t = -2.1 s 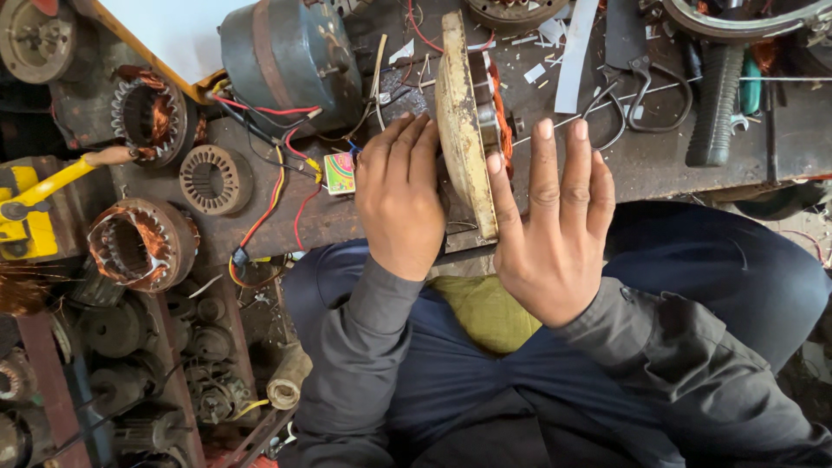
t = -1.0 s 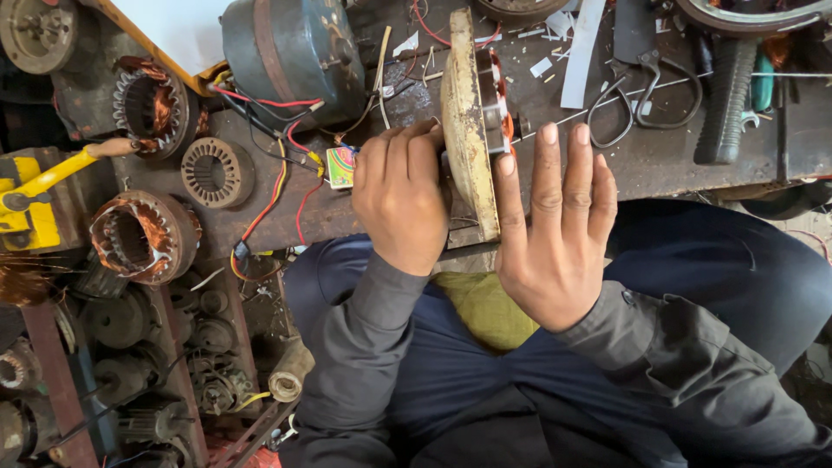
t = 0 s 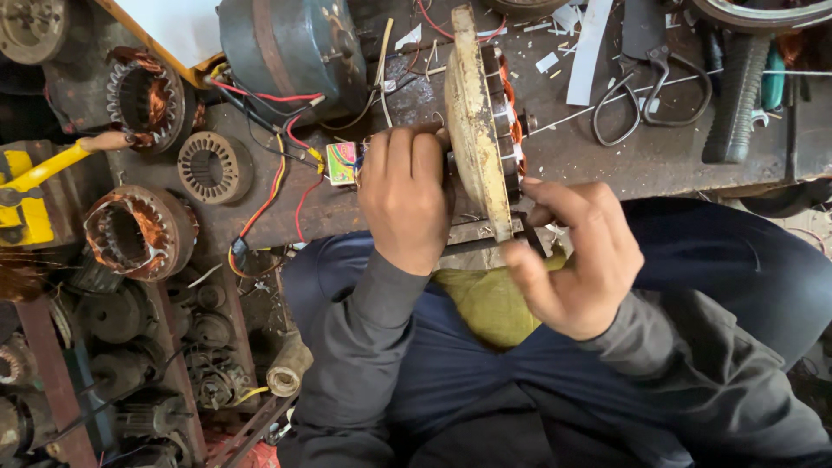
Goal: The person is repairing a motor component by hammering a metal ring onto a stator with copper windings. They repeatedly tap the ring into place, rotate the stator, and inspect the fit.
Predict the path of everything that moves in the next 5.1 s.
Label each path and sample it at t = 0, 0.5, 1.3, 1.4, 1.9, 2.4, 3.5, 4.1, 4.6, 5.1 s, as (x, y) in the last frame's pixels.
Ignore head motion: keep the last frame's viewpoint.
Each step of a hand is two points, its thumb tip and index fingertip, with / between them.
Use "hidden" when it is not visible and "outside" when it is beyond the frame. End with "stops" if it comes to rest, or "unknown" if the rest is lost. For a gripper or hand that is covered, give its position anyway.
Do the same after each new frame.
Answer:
copper-wound fan stator with cream metal cover: (482, 126) (483, 124) (483, 125) (478, 124) (477, 127) (479, 140) (481, 158) (481, 153) (480, 152) (474, 150)
left hand: (441, 140)/(433, 148) (444, 144)/(438, 144) (444, 153)/(438, 140) (442, 153)/(435, 139) (444, 141)/(440, 121) (431, 134)/(433, 130) (431, 132)/(435, 124) (440, 128)/(440, 120) (438, 130)/(439, 117) (468, 217)/(439, 135)
right hand: (502, 236)/(544, 179) (488, 221)/(537, 164) (485, 219)/(530, 169) (474, 225)/(522, 173) (453, 250)/(490, 201) (554, 164)/(577, 117) (543, 119)/(566, 87) (561, 123)/(566, 80) (557, 121)/(565, 78) (553, 137)/(576, 96)

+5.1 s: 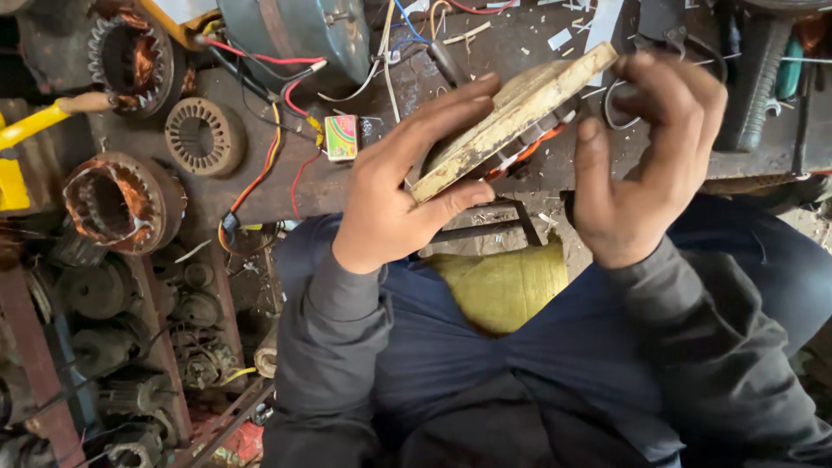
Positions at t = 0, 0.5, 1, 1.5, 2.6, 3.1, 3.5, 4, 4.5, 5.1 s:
left hand: (499, 198)/(475, 106) (495, 206)/(476, 100) (495, 194)/(478, 103) (484, 188)/(477, 102) (481, 185)/(473, 103) (479, 185)/(474, 101) (478, 185)/(475, 98) (477, 190)/(476, 102) stops
right hand: (594, 116)/(628, 69) (538, 166)/(557, 109) (543, 163)/(555, 109) (555, 156)/(582, 99) (549, 171)/(573, 103) (563, 161)/(598, 87) (559, 160)/(600, 86) (557, 161)/(586, 99) (564, 152)/(599, 87) (559, 135)/(578, 108)

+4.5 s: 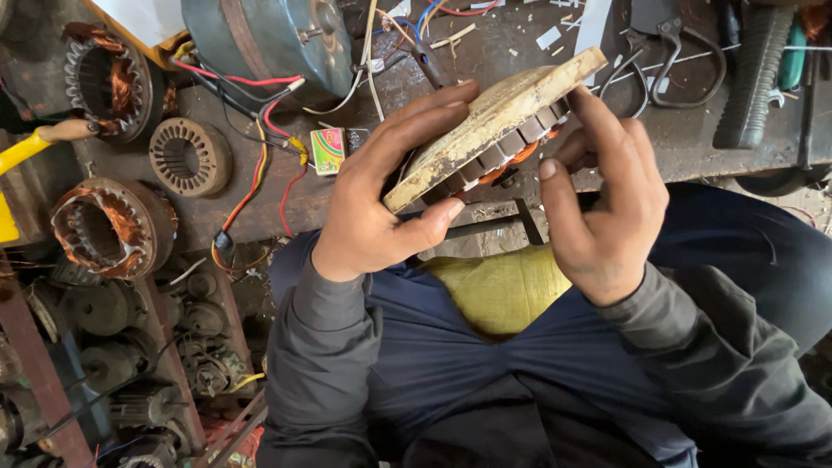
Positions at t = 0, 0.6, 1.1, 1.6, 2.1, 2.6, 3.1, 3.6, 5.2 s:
left hand: (458, 209)/(450, 119) (455, 208)/(448, 121) (451, 211)/(450, 119) (457, 253)/(450, 112) (463, 207)/(447, 110) (464, 209)/(449, 112) (462, 203)/(444, 103) (440, 205)/(434, 104) (347, 383)/(318, 360)
right hand: (551, 162)/(582, 97) (544, 148)/(562, 119) (554, 152)/(579, 91) (525, 193)/(524, 129) (548, 171)/(578, 96) (550, 182)/(547, 114) (548, 171)/(552, 98) (575, 164)/(602, 93) unknown

